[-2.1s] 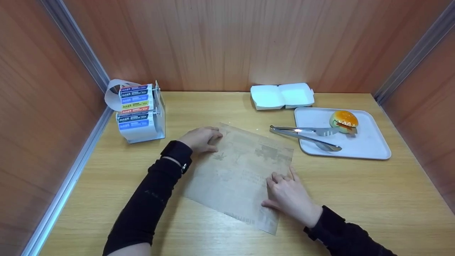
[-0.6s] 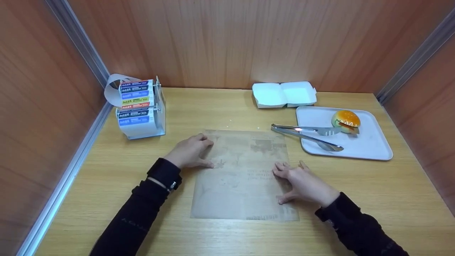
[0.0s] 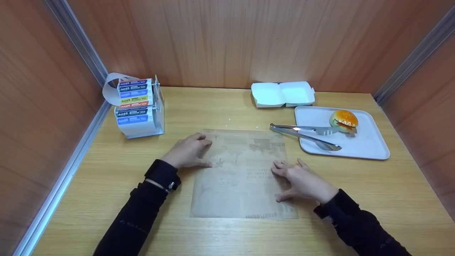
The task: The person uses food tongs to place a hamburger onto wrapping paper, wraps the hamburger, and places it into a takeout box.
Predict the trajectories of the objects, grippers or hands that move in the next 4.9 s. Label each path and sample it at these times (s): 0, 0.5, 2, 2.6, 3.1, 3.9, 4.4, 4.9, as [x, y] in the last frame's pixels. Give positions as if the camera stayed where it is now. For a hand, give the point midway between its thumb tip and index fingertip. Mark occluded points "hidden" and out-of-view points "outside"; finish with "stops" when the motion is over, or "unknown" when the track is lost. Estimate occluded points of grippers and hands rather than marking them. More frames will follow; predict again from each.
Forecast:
metal food tongs: [306, 134] [308, 134] [313, 133] [328, 143] [344, 145] [357, 143] [358, 141] [363, 138]
left hand: [210, 154] [209, 156] [212, 159] [212, 160] stops
right hand: [271, 184] [275, 132] [284, 130] [300, 144] [324, 157] [363, 158] [364, 149] [371, 152]

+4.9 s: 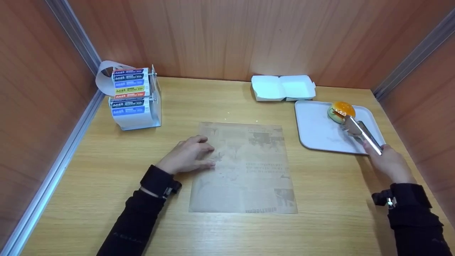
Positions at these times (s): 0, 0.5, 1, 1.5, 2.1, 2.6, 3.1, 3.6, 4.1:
metal food tongs: [363, 134] [372, 127] [367, 125] [365, 125] [366, 124] [360, 120] [329, 124] [288, 143] [277, 150]
hamburger: [341, 112] [341, 112] [341, 112] [340, 112] [342, 111] [333, 106] [299, 113] [257, 141] [249, 151]
right hand: [371, 148] [376, 145] [364, 138] [364, 136] [366, 136] [358, 133] [331, 137] [296, 157] [285, 163]

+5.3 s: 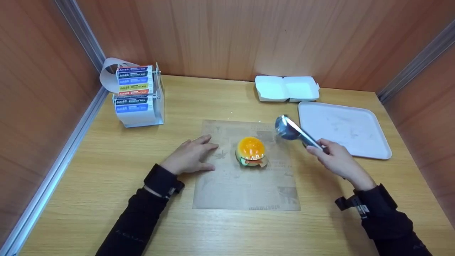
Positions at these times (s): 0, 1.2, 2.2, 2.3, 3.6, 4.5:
metal food tongs: [299, 134] [348, 128] [350, 133] stops
right hand: [305, 149] [351, 134] [309, 145] [299, 153] [274, 181] unknown

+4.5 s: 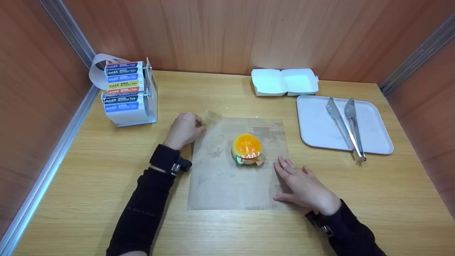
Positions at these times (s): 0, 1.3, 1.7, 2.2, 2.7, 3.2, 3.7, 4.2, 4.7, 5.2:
left hand: [202, 128] [243, 143] [245, 145] [245, 146] [245, 148] [246, 148] [244, 148] [241, 149] [240, 149] [238, 143]

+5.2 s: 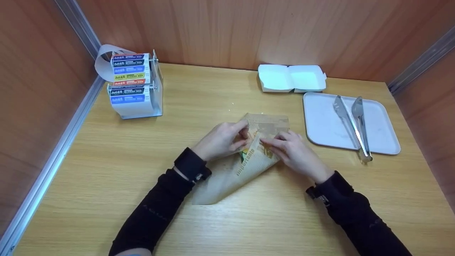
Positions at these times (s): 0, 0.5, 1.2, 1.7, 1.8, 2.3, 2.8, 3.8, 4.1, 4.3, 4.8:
left hand: [244, 139] [243, 136] [239, 135] [238, 136] [239, 137] [246, 144] [247, 144] [251, 146] stops
right hand: [262, 146] [258, 143] [253, 141] [252, 143] [252, 143] [253, 144] [278, 121] [283, 122] [284, 123] [281, 123] [269, 128]

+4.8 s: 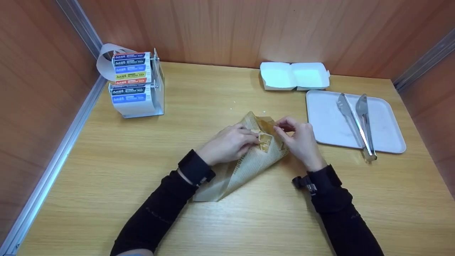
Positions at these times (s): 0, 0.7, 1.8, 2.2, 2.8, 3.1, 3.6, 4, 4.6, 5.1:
right hand: [271, 127] [259, 141] [254, 145] [272, 140] [287, 148] [287, 148] [283, 148] [287, 149] [273, 146] [257, 149]

